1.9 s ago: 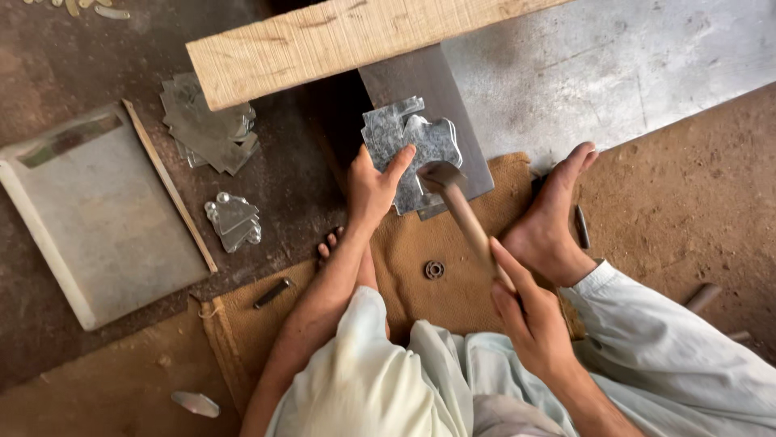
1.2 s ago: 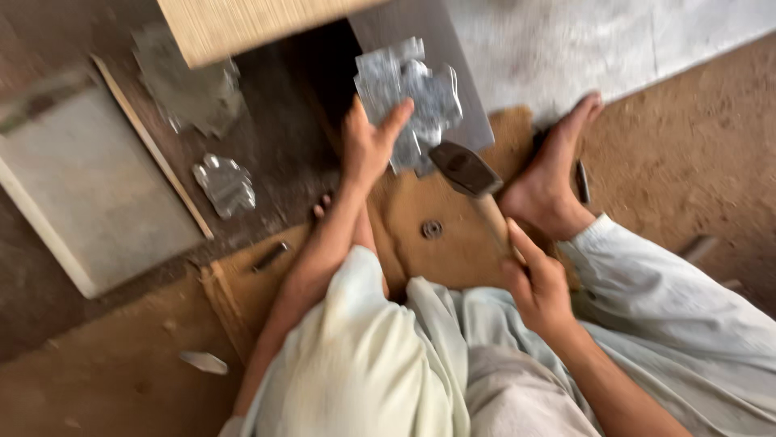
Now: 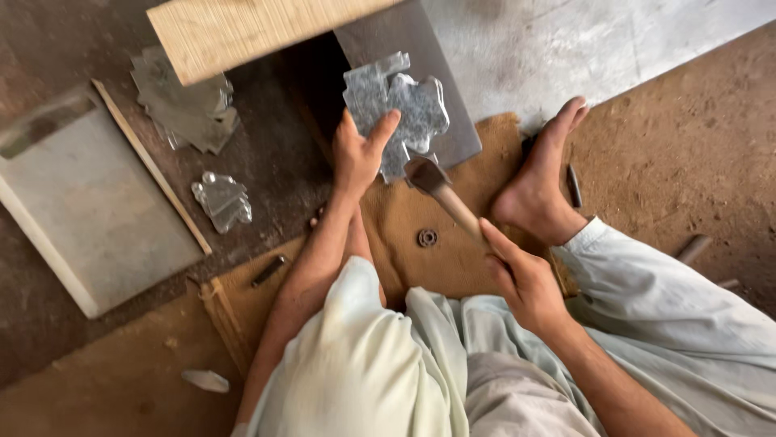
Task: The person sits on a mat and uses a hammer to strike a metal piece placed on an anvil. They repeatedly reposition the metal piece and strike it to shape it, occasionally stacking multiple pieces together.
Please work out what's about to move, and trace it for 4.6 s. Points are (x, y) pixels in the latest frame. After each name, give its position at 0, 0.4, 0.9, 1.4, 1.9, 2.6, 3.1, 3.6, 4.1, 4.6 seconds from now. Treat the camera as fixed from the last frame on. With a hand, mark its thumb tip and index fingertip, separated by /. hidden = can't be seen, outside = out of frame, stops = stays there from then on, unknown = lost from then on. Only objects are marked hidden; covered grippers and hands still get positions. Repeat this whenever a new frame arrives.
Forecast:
wooden-handled hammer: (463, 216) (500, 202) (489, 184) (515, 231) (492, 258) stops
notched galvanized metal cutout: (396, 113) (384, 82) (387, 83) (362, 100) (402, 127) (306, 159) (349, 187) (351, 195) (493, 128) (474, 94)
notched galvanized metal cutout: (396, 115) (384, 85) (387, 85) (362, 102) (402, 130) (307, 162) (352, 189) (348, 198) (279, 169) (297, 173)
small round ball bearing: (427, 238) (427, 238) (427, 238) (427, 238) (427, 238) (429, 128) stops
long pale wooden plank: (321, 12) (321, 12) (321, 12) (321, 12) (321, 12) (321, 12) (321, 12) (321, 12) (321, 12) outside
left hand: (392, 115)/(377, 100) (375, 110)/(363, 96) (385, 111)/(373, 102) (361, 129)/(353, 112) (357, 138)/(340, 107) (288, 191)/(289, 177) (319, 213)/(324, 199) (317, 223)/(323, 209) (266, 181)/(253, 173) (302, 61)/outside
right hand: (495, 264)/(489, 221) (524, 269)/(525, 224) (501, 230)/(508, 187) (536, 274)/(536, 232) (451, 248)/(453, 219) (427, 145)/(438, 104) (427, 189)/(418, 180) (398, 191)/(391, 190) (540, 111)/(542, 103) (504, 118)/(508, 91)

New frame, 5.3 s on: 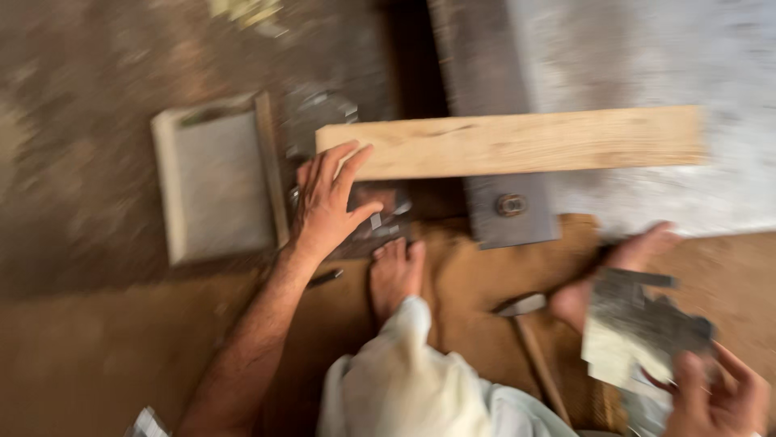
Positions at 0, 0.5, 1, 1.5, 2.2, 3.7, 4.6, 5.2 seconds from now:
wooden-handled hammer: (536, 354) (536, 354) (536, 354) (536, 354) (536, 354) (726, 399) (687, 282) (538, 265)
notched galvanized metal cutout: (643, 330) (621, 330) (608, 316) (519, 165) (503, 172) stops
short dark steel punch: (324, 278) (405, 243) (504, 201) (446, 209) (442, 216) (529, 201) (525, 185) (512, 163)
left hand: (375, 209)/(362, 158) (337, 280)/(333, 270) (515, 222)/(510, 188) (481, 214)/(470, 190) (466, 213)/(463, 196) (532, 223)/(539, 203) (530, 212)/(534, 198) (517, 178)/(523, 167)
right hand: (669, 334)/(682, 312) (659, 323)/(657, 310) (651, 345)/(660, 340) (560, 185)/(562, 185) (538, 183)/(546, 188) (652, 420)/(652, 402) (663, 336)/(637, 341) (546, 308)/(555, 318)

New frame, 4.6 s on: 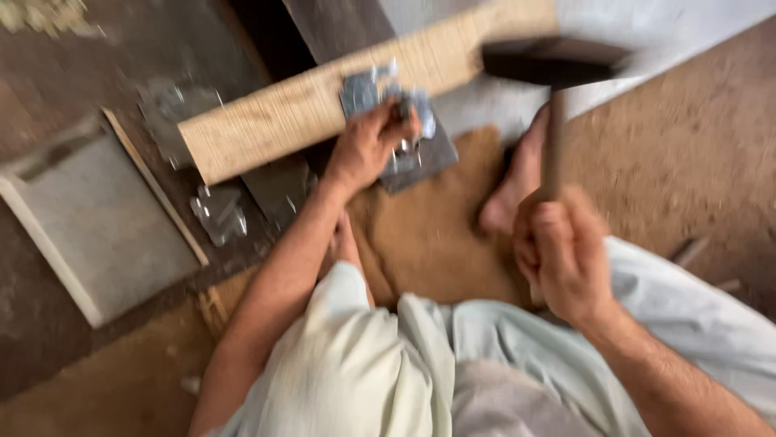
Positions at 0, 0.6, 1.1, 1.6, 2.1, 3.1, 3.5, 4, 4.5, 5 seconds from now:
wooden-handled hammer: (553, 152) (445, 183) (606, 268) (435, 191) (477, 184) (457, 283) stops
notched galvanized metal cutout: (386, 107) (386, 107) (386, 107) (386, 107) (386, 107) (386, 107) (378, 116) (363, 113) stops
short dark steel punch: (404, 112) (385, 94) (404, 117) (385, 98) (269, 143) (69, 222) (341, 181) (327, 186) (330, 186) (341, 128)
shallow rectangular metal tray: (99, 218) (99, 218) (99, 218) (99, 218) (99, 218) outside (18, 214) stops
left hand: (418, 136)/(418, 122) (394, 107)/(399, 95) (413, 134)/(418, 114) (392, 108)/(395, 97) (419, 145)/(412, 123) (76, 188)/(90, 206) (366, 177)/(359, 174) (351, 172)/(361, 176) (355, 171)/(364, 178) (366, 132)/(372, 138)
right hand: (536, 206)/(523, 218) (459, 219)/(471, 225) (524, 279)/(502, 275) (449, 225)/(462, 233) (488, 229)/(490, 227) (441, 133)/(445, 122) (419, 110)/(426, 95) (410, 128)/(425, 122) (413, 130)/(427, 124) (435, 191)/(450, 179)

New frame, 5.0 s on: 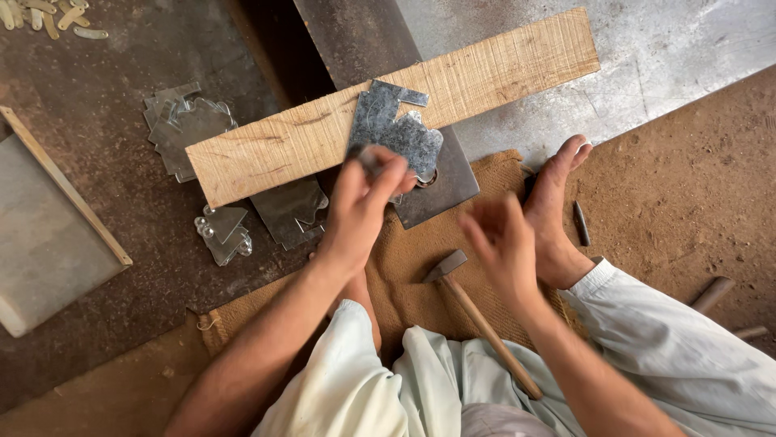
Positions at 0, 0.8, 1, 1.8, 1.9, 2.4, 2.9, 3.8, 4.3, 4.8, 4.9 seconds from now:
wooden-handled hammer: (479, 320) (508, 226) (645, 217) (511, 235) (527, 274) (471, 247) (499, 239) (470, 332) stops
short dark steel punch: (367, 161) (436, 174) (424, 162) (411, 141) (400, 138) (408, 145) (411, 148) (300, 176) (314, 186) (362, 206) (362, 205)
left hand: (395, 168)/(399, 172) (440, 188)/(442, 167) (437, 183)/(437, 165) (424, 166)/(424, 149) (412, 150)/(416, 139) (424, 163)/(422, 151) (427, 169)/(429, 152) (339, 160)/(342, 180) (351, 178)/(349, 180) (388, 197)/(397, 203) (388, 196)/(395, 202)
right hand: (460, 226)/(477, 213) (530, 264)/(522, 277) (606, 294)/(584, 298) (520, 281)/(518, 282) (513, 292)/(514, 286) (488, 282)/(496, 300) (509, 284)/(503, 282) (468, 316)/(480, 300) (443, 161)/(441, 148) (418, 207)/(440, 176) (416, 204)/(437, 175)

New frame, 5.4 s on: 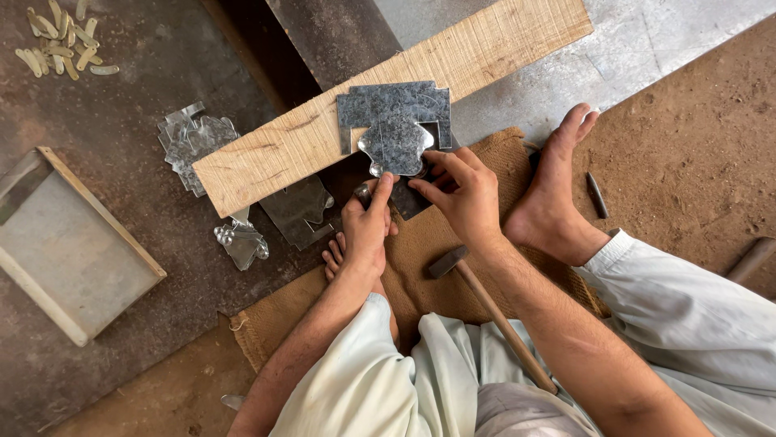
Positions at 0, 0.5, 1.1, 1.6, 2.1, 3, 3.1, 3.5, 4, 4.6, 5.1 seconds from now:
wooden-handled hammer: (487, 308) (487, 308) (495, 295) (518, 190) (615, 149) (486, 233) (476, 212) (495, 203) (572, 283) (471, 227) (477, 224)
short dark steel punch: (363, 194) (368, 149) (399, 148) (394, 152) (395, 156) (381, 145) (379, 143) (381, 145) (414, 165) (382, 146) (381, 146)
left hand: (386, 180)/(396, 186) (370, 156)/(380, 148) (415, 165)/(416, 150) (420, 170)/(418, 159) (416, 170)/(414, 160) (380, 142)/(391, 137) (381, 142)/(393, 137) (382, 145)/(391, 137) (426, 176)/(424, 158) (386, 148)/(392, 137) (388, 151)/(393, 139)
right hand: (414, 184)/(425, 155) (413, 186)/(427, 155) (493, 319)/(509, 308) (549, 253)/(548, 267) (609, 251)/(585, 272) (503, 261)/(517, 263) (498, 253)/(510, 258) (503, 238)/(507, 246) (557, 303)/(548, 295) (488, 255)/(499, 263) (490, 253)/(502, 259)

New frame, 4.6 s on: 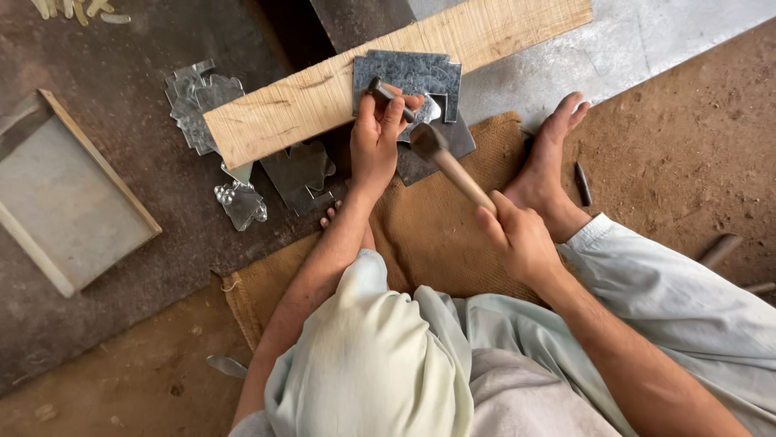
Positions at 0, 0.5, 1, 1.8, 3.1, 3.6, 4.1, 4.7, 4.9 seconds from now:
wooden-handled hammer: (467, 186) (472, 183) (502, 199) (480, 275) stops
notched galvanized metal cutout: (407, 92) (407, 92) (407, 92) (420, 109) (454, 143) (406, 97) (413, 95) stops
short dark steel punch: (392, 100) (390, 100) (399, 109) (341, 143) (194, 228) (361, 154) (369, 142) (399, 98) (403, 103)
left hand: (395, 100)/(401, 94) (397, 104)/(401, 96) (411, 129)/(411, 122) (368, 143)/(365, 137) (211, 209)/(217, 214) (392, 146)/(384, 162) (397, 137)/(383, 154) (404, 108)/(412, 88) (415, 116)/(418, 96)
right hand: (481, 208)/(490, 220) (483, 206)/(492, 217) (521, 239)/(530, 242) (463, 122)/(475, 103) (489, 173)/(505, 158) (438, 131)/(462, 91) (439, 121)/(458, 90) (437, 124)/(460, 91) (442, 129)/(467, 97)

